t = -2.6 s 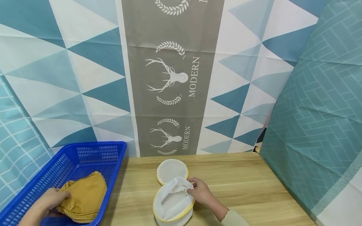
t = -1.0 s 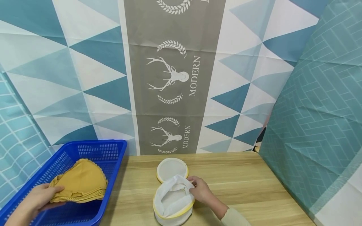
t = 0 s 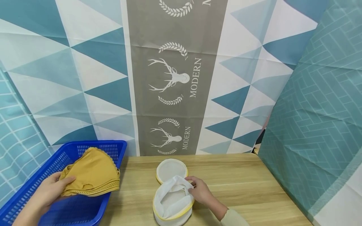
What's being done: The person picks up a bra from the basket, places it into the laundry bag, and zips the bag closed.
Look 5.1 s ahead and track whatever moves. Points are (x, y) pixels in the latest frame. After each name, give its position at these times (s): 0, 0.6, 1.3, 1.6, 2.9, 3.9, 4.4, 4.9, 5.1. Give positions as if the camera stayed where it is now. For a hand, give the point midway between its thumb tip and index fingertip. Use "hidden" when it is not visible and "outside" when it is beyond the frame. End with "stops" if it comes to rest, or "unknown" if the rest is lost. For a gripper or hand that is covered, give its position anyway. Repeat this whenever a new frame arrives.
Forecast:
mustard yellow bra: (92, 174) (94, 174) (98, 175) (100, 175) (111, 172) (135, 170) (144, 171) (155, 174) (159, 176)
left hand: (65, 175) (67, 175) (71, 176) (73, 176) (88, 173) (114, 169) (123, 170) (134, 174) (138, 175)

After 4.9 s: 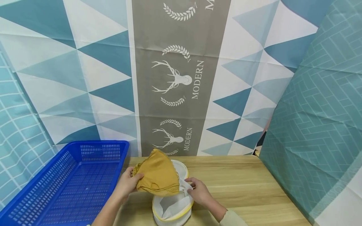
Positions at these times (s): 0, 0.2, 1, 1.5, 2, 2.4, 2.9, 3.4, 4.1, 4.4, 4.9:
mustard yellow bra: (157, 174) (161, 176) (168, 179) (169, 185) (170, 187) (169, 190) (173, 189) (173, 193) stops
left hand: (137, 173) (140, 175) (147, 179) (151, 184) (151, 188) (153, 187) (161, 187) (161, 190) stops

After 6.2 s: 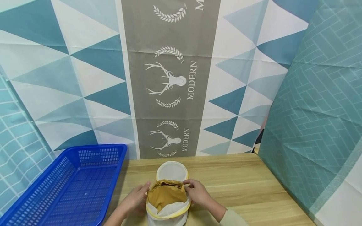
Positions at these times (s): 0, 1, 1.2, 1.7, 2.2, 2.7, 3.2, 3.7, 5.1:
left hand: (145, 188) (148, 192) (149, 194) (151, 193) (152, 193) (158, 193) (161, 195) (162, 194) (159, 191)
right hand: (179, 188) (176, 187) (175, 188) (173, 192) (171, 194) (172, 195) (172, 195) (172, 201) (172, 201)

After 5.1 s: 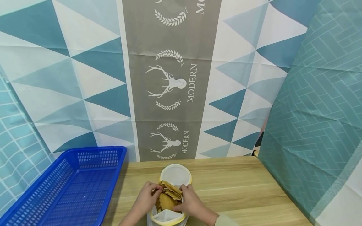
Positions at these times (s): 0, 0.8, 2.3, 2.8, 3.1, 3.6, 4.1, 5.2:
mustard yellow bra: (169, 197) (168, 196) (169, 200) (168, 201) (169, 202) (170, 204) (166, 204) (166, 205)
left hand: (159, 193) (155, 192) (159, 194) (160, 201) (161, 202) (157, 195) (157, 197) (156, 198)

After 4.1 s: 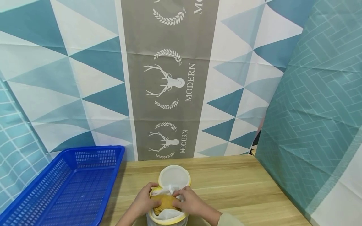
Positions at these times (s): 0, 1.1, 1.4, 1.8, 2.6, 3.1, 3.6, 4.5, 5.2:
left hand: (156, 196) (155, 196) (153, 193) (146, 196) (153, 202) (159, 198) (161, 209) (162, 210) (154, 184)
right hand: (168, 204) (166, 204) (165, 205) (165, 205) (165, 208) (165, 209) (177, 191) (181, 194) (178, 183)

